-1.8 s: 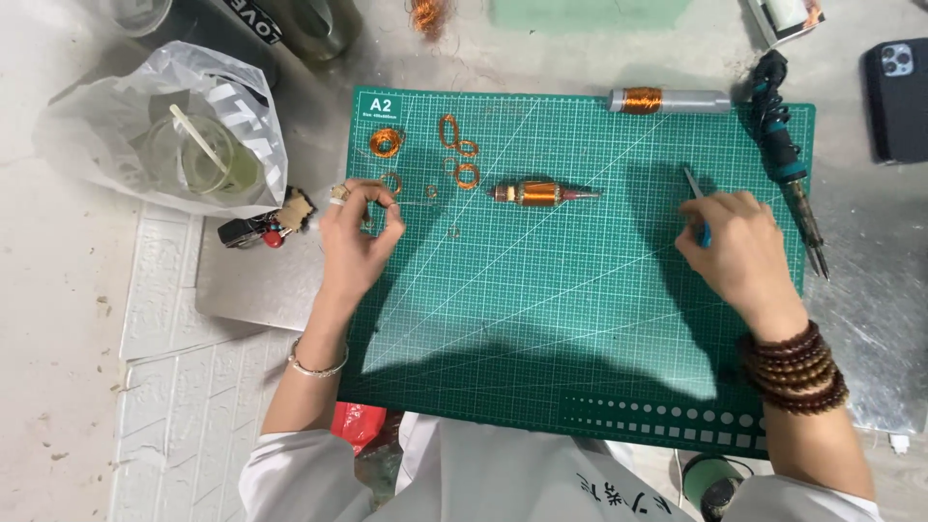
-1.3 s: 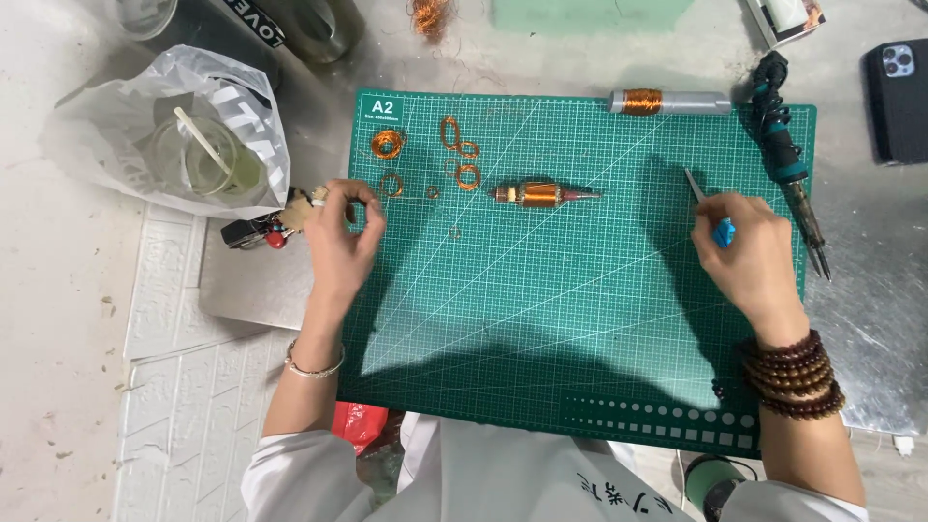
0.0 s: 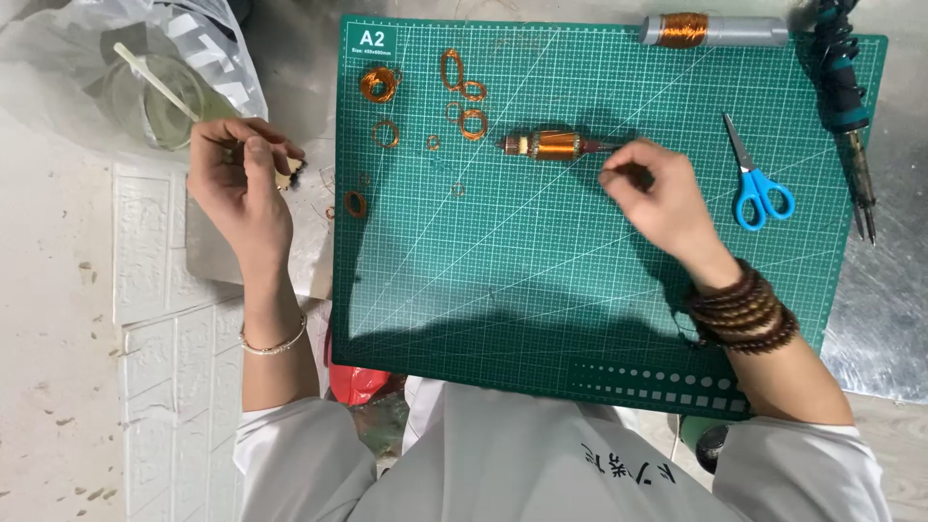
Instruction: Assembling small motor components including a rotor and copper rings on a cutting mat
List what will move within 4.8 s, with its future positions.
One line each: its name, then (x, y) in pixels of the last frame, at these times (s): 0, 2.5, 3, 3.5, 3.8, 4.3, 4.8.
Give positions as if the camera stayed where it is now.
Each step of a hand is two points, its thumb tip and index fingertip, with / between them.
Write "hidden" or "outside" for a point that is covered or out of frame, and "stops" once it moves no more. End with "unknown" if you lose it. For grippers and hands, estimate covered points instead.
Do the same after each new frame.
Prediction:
left hand: (251, 132)/(260, 141) outside unknown
right hand: (602, 178)/(598, 179) (584, 226)/(586, 162) (591, 190)/(600, 173) (611, 174)/(610, 174) stops

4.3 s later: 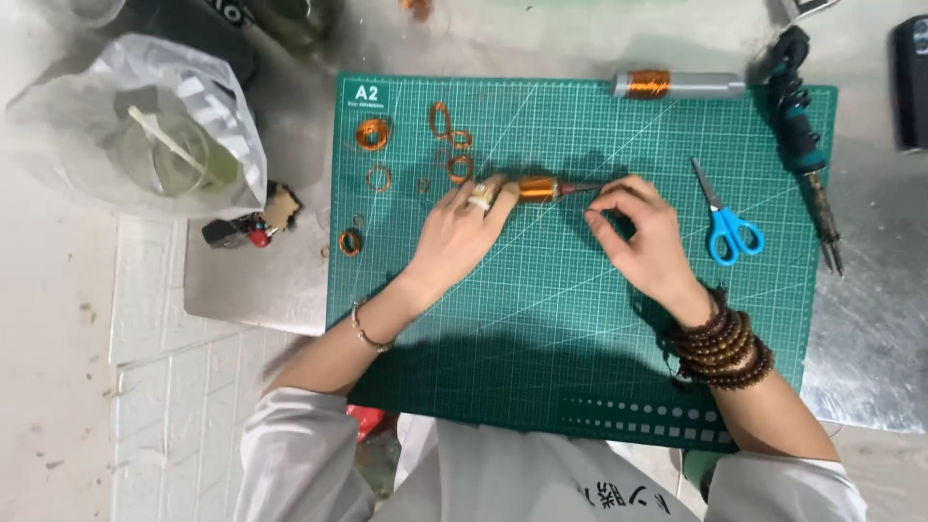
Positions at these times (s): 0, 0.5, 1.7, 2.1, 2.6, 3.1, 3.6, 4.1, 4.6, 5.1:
thin copper wire strand: hidden hidden (468, 212) (442, 226) (419, 221) (392, 233) (385, 243) (375, 239) (388, 236) (409, 240)
left hand: (493, 197)/(512, 188) (485, 199)/(494, 201) (422, 231)/(424, 230) (398, 235)/(395, 236) (358, 239)/(358, 236) (298, 262)/(296, 264) (267, 273)/(267, 278) (245, 267)/(244, 271) (261, 264)/(264, 263) (312, 266)/(312, 267)
right hand: (587, 216)/(590, 212) (587, 212)/(585, 214) (589, 192)/(579, 201) (591, 191)/(583, 188) (548, 233)/(549, 197) (572, 196)/(567, 193) (552, 202)/(555, 201) (555, 203)/(557, 196) (565, 193)/(565, 198) (565, 186)/(570, 190)

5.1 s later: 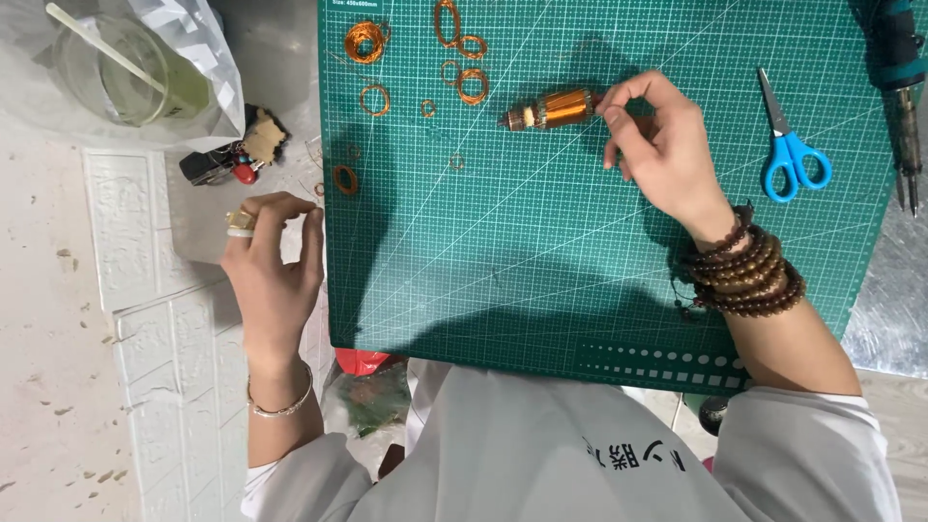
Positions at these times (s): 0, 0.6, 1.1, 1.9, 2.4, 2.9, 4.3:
copper-wound motor rotor: (564, 109) (570, 109) (564, 118) (575, 109) stops
thin copper wire strand: (420, 177) (610, 108) (609, 110) (792, 142) hidden hidden (679, 88)
left hand: (310, 209)/(309, 211) (331, 212)/(343, 212) (569, 99)/(550, 114) (576, 117)/(571, 108) (576, 121)/(571, 116) (572, 98)/(554, 83) (604, 117)/(604, 120)
right hand: (607, 108)/(613, 112) (611, 106)/(604, 72) (621, 105)/(618, 74) (806, 136)/(763, 50) unknown

